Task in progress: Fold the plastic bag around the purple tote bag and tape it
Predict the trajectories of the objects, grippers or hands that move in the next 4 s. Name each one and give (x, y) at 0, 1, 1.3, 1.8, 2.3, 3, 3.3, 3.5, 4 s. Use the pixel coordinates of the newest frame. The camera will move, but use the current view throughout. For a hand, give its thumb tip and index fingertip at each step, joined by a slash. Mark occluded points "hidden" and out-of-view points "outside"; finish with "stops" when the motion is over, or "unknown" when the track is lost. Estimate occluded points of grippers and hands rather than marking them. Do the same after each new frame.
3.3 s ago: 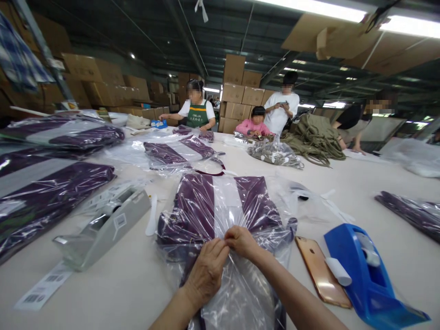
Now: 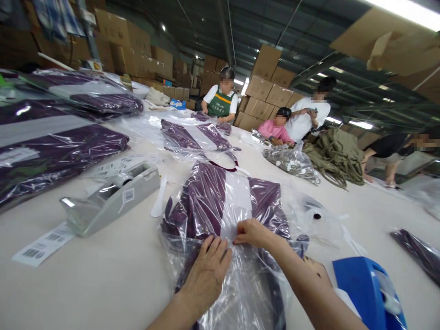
purple tote bag in clear plastic bag: (232, 234) (233, 238) (235, 247) (239, 252) (237, 250) (239, 248) (238, 245) (238, 247) (238, 249)
left hand: (221, 261)/(231, 251) (220, 259)/(231, 247) (223, 259)/(230, 248) outside outside outside outside stops
right hand: (235, 241)/(240, 237) (240, 268)/(223, 254) outside unknown

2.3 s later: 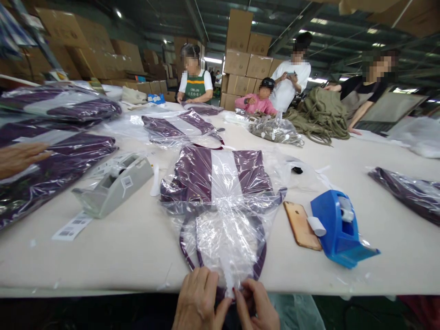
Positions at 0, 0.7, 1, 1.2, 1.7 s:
left hand: (224, 290)/(219, 287) (217, 291)/(220, 305) (219, 291)/(225, 302) stops
right hand: (239, 291)/(240, 287) (235, 286)/(232, 292) (238, 293)/(231, 292) (244, 285)/(248, 271) (246, 274)/(245, 271)

